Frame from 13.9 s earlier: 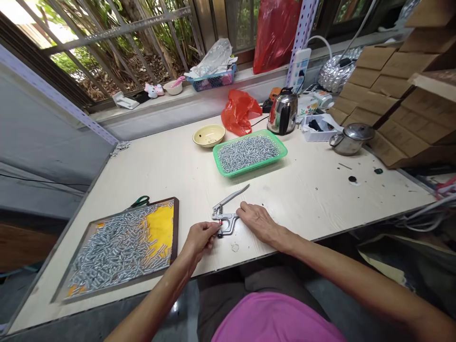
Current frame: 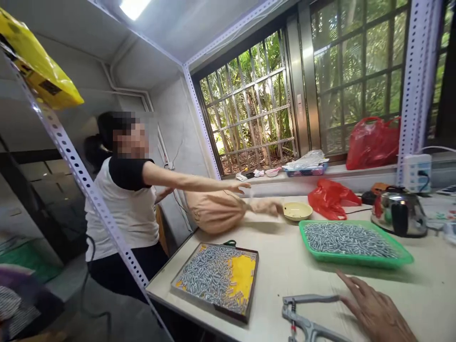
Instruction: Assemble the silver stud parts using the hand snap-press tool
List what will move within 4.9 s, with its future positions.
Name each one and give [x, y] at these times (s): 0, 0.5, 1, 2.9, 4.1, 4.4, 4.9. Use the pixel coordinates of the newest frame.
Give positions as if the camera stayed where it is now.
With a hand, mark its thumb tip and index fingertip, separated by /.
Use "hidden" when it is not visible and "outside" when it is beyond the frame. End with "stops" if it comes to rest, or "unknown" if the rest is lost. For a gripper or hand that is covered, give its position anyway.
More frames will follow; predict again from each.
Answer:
tied tan cloth sack: [217, 209] [217, 209] [217, 209] [242, 194] stops
right hand: [344, 298]/[337, 274] [341, 290]/[336, 267] [285, 249]/[281, 235] [261, 213]/[259, 217] [330, 243]/[323, 231] outside/[379, 320] outside/[322, 295]

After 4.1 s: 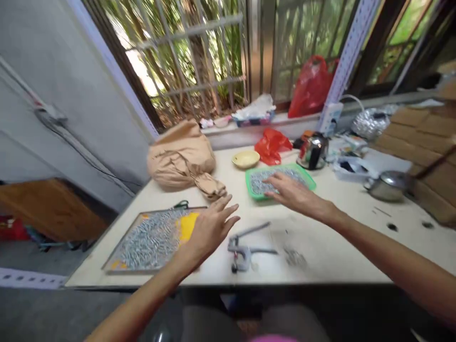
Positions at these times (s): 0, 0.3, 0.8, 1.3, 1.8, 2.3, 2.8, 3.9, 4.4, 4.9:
silver hand snap-press tool: [246, 249] [246, 249] [245, 245] [247, 243] [243, 246] [243, 248] [245, 249] [248, 258] [239, 246] [241, 243]
left hand: [234, 219]/[237, 209] [243, 267]/[247, 256] [224, 276]/[227, 270] [225, 274]/[228, 266] [225, 272]/[227, 267] [224, 272]/[226, 267] [222, 267]/[224, 264] [261, 251]/[252, 251] [230, 244]/[230, 245] [240, 259]/[230, 265]
right hand: [266, 196]/[261, 185] [300, 253]/[291, 241] [262, 271]/[256, 236] [261, 262]/[257, 235] [261, 256]/[258, 233] [261, 257]/[258, 230] [260, 261]/[258, 231] [252, 250]/[261, 247] [257, 258]/[254, 229] [256, 248]/[257, 247]

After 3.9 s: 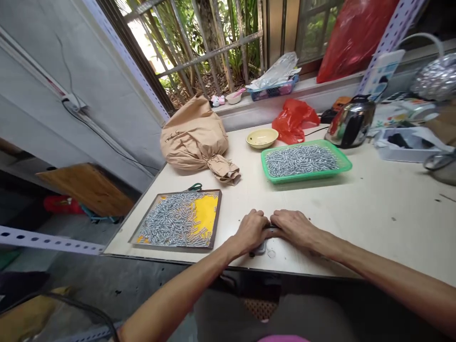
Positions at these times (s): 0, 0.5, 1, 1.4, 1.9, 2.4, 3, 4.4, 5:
silver hand snap-press tool: [262, 237] [256, 228] [259, 226] [270, 222] [264, 221] [269, 224] [272, 221] [269, 223] [268, 222]
left hand: [278, 233]/[267, 232] [244, 224]/[243, 225] [254, 239]/[243, 245] [255, 222]/[251, 224] [236, 179]/[234, 177] [195, 225]/[197, 228] [201, 219]/[201, 219] [269, 227]/[260, 237] [272, 230]/[261, 238]
right hand: [268, 231]/[277, 229] [273, 239]/[269, 210] [272, 229]/[273, 229] [285, 225]/[284, 226] [284, 223]/[281, 224] [290, 229]/[282, 227] [289, 227]/[285, 223] [288, 221]/[286, 224] [283, 222]/[285, 223]

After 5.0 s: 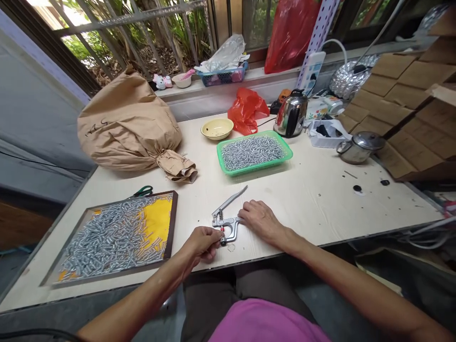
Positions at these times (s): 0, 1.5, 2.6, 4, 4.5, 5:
silver hand snap-press tool: [229, 220] [239, 224] [221, 221] [220, 220] [224, 221] [224, 221]
left hand: [231, 232]/[221, 242] [242, 230]/[240, 206] [244, 237]/[251, 232] [197, 224]/[194, 224] [216, 224]/[211, 233] [216, 228]/[212, 237]
right hand: [242, 220]/[243, 220] [248, 232]/[243, 206] [239, 199]/[240, 201] [215, 202]/[215, 202] [240, 231]/[241, 225] [242, 228]/[242, 229]

